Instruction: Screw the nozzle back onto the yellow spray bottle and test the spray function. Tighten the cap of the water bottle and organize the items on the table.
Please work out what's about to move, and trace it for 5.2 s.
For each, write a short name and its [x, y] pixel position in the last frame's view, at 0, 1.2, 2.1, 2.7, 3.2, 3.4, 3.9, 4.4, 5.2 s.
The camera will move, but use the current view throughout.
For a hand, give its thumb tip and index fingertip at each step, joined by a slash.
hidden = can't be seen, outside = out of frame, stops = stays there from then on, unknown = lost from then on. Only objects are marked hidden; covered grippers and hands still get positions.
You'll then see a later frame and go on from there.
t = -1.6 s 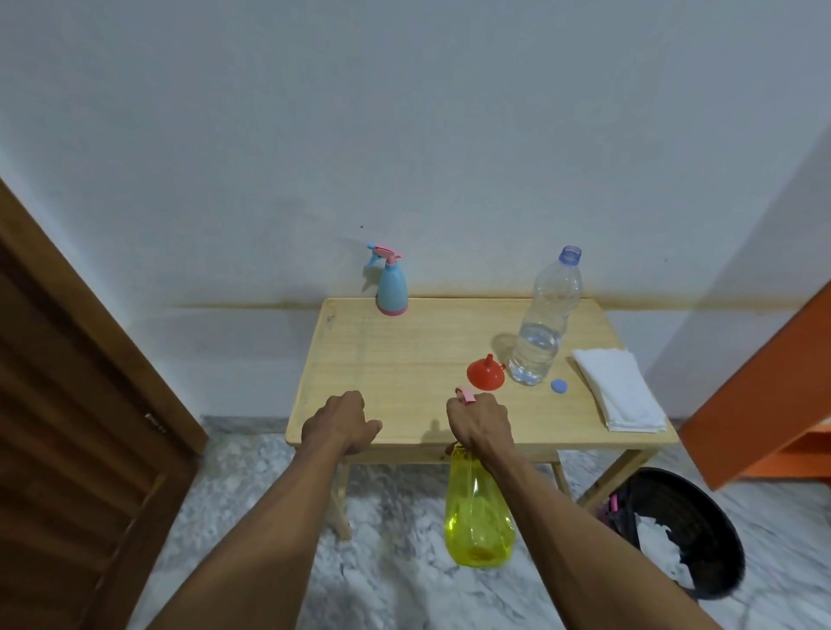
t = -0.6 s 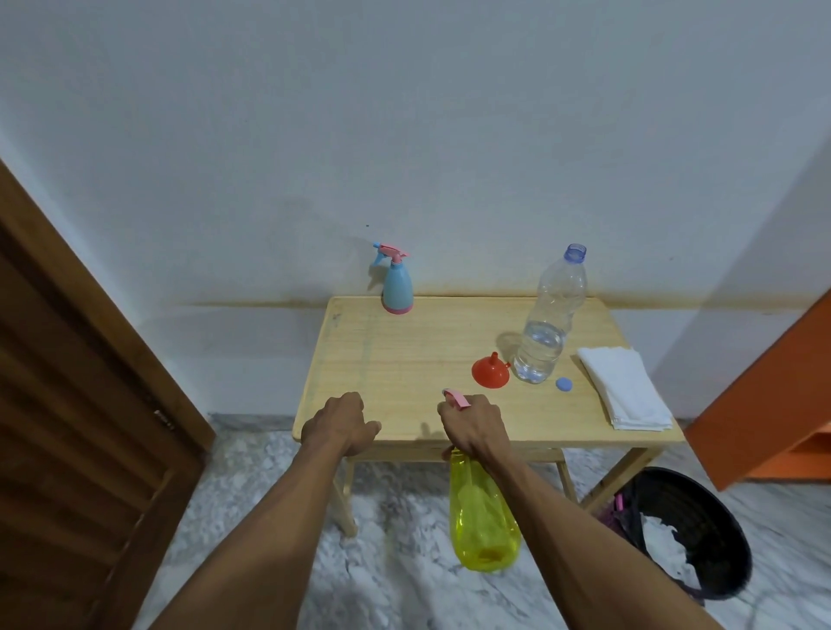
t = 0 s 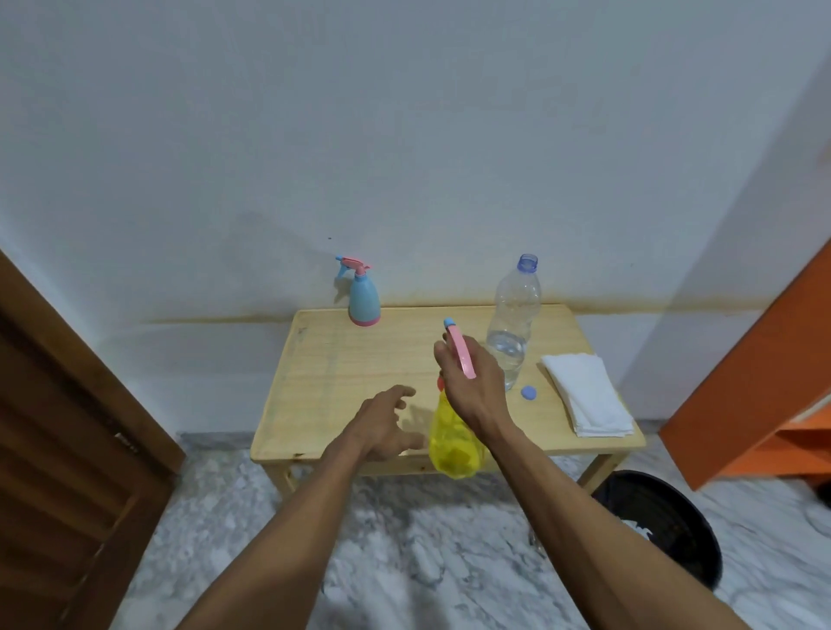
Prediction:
yellow spray bottle: [456, 422] [410, 295] [407, 290] [414, 293] stops
blue bottle cap: [528, 392] [528, 392] [528, 392] [528, 392] [528, 392] [528, 392] [526, 391] [558, 240] [525, 260]
left hand: [430, 442]/[414, 391] [417, 304]/[404, 285] [415, 297]/[405, 287] [405, 327]/[388, 315] [470, 319]/[452, 313] [521, 290]/[489, 269] [536, 282]/[509, 268] [540, 287]/[512, 267] [534, 293]/[508, 270]
right hand: [441, 344]/[442, 362] [410, 268]/[416, 260] [409, 270]/[421, 255] [434, 295]/[433, 285] [524, 369]/[522, 366] [544, 378]/[544, 374] [531, 392]/[528, 392] [560, 244]/[556, 230] [522, 260]/[522, 255]

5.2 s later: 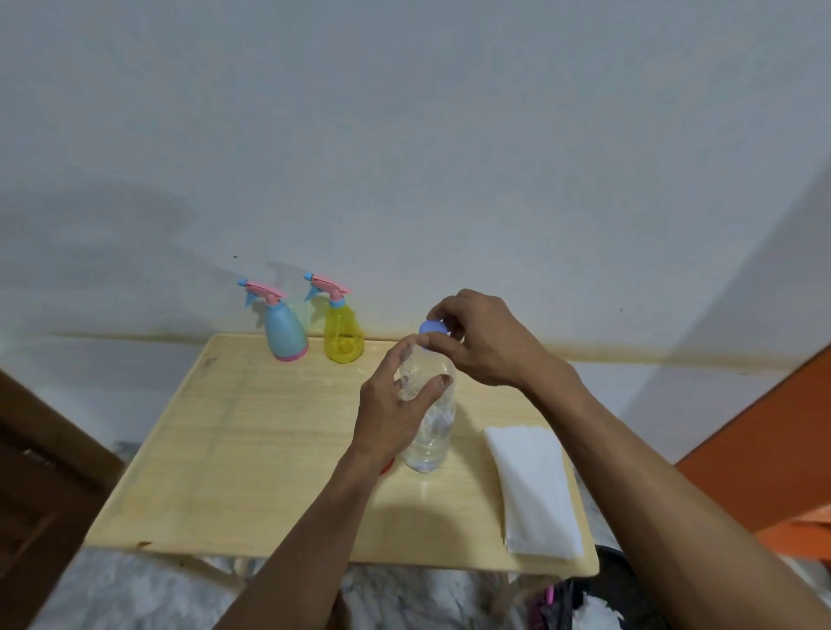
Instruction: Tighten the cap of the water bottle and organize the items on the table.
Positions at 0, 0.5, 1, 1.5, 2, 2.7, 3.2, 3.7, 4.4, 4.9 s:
blue bottle cap: [432, 329] [432, 331] [435, 331] [432, 333] [434, 332] [433, 336] [440, 342] [463, 320] [482, 243] [481, 243]
clear plastic water bottle: [430, 403] [430, 404] [432, 403] [431, 405] [431, 404] [425, 392] [427, 388] [446, 380] [464, 289] [466, 288]
red funnel: [388, 465] [388, 465] [388, 465] [388, 465] [388, 465] [388, 465] [379, 457] [373, 437] [408, 351] [413, 354]
left hand: [442, 377]/[415, 337] [442, 376]/[417, 337] [445, 374]/[422, 341] [443, 379]/[418, 342] [445, 378]/[420, 336] [352, 437]/[331, 400] [379, 446]/[371, 435] [375, 429]/[364, 417] [407, 344]/[401, 334] [414, 346]/[408, 338]
right hand: [421, 334]/[429, 322] [422, 336]/[422, 316] [411, 336]/[435, 329] [421, 342]/[425, 330] [414, 338]/[437, 336] [405, 394]/[449, 339] [394, 409]/[440, 353] [419, 389]/[461, 350] [447, 291]/[481, 271] [446, 292]/[481, 271]

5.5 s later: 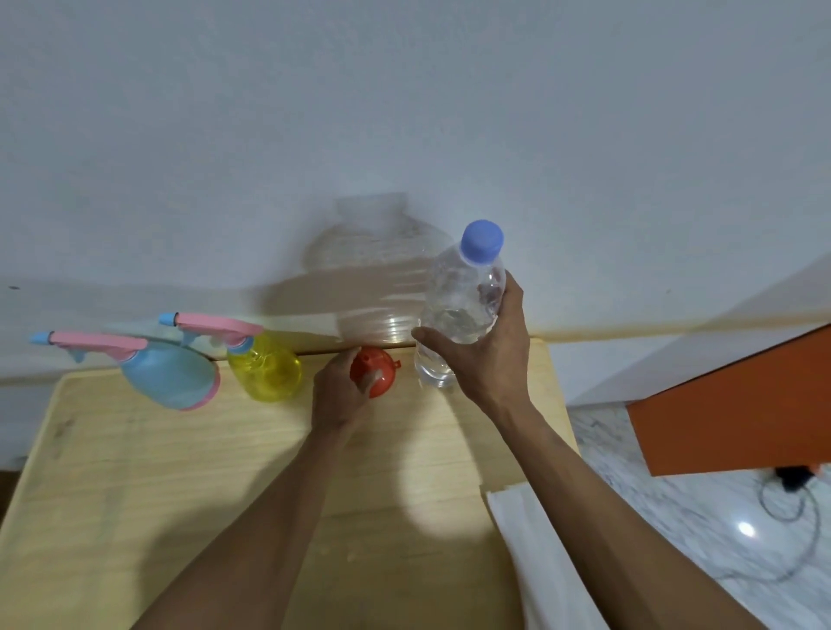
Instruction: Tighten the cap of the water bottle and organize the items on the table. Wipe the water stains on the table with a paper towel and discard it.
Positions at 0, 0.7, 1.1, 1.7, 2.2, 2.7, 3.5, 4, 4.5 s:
white paper towel sheet: hidden hidden [562, 573] [564, 557] [601, 569] [554, 554] [391, 425] [379, 454] [386, 452]
left hand: [377, 373]/[360, 352] [489, 541]/[481, 509] [507, 560]/[494, 512] [518, 555]/[517, 542] [582, 546]/[578, 543] [505, 538]/[514, 521] [331, 434]/[356, 417] [347, 465]/[358, 427] [369, 457]/[379, 419]
right hand: [417, 334]/[485, 275] [623, 554]/[615, 538] [572, 614]/[585, 585] [554, 608]/[553, 603] [639, 594]/[636, 578] [602, 567]/[591, 540] [456, 452]/[435, 429] [415, 481]/[414, 438] [392, 477]/[405, 436]

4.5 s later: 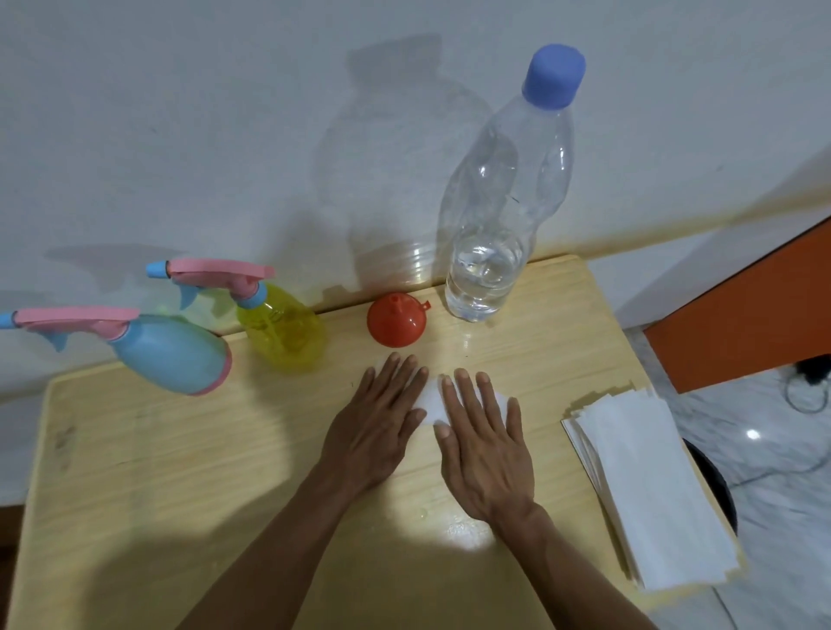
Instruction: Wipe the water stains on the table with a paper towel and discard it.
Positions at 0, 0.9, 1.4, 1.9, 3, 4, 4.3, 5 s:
white paper towel sheet: [435, 400] [431, 404] [349, 437] [221, 484] [288, 546] [424, 553] [358, 580] outside
left hand: [418, 408]/[418, 367] [414, 411]/[423, 370] [325, 445]/[342, 400] [189, 495]/[210, 438] [275, 580]/[253, 520] [399, 585]/[394, 512] [328, 615]/[336, 540] outside
right hand: [447, 425]/[452, 380] [446, 418]/[450, 378] [355, 458]/[378, 413] [222, 506]/[249, 452] [324, 554]/[311, 496] [442, 594]/[453, 527] [375, 612]/[403, 551] outside

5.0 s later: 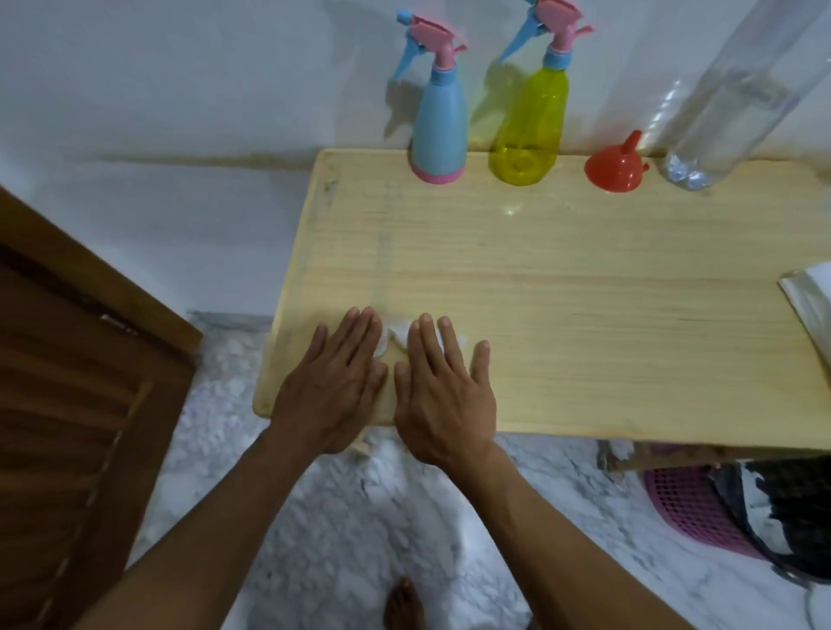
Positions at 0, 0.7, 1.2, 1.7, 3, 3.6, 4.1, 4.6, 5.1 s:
white paper towel sheet: [396, 334] [591, 369] [738, 390] [702, 428] outside outside outside outside outside
left hand: [378, 362]/[369, 321] [596, 412]/[552, 368] [728, 429]/[691, 373] [671, 447]/[669, 407] outside outside outside outside outside
right hand: [403, 364]/[416, 327] [629, 402]/[599, 349] [783, 433]/[752, 371] [733, 462]/[733, 424] outside outside outside outside outside

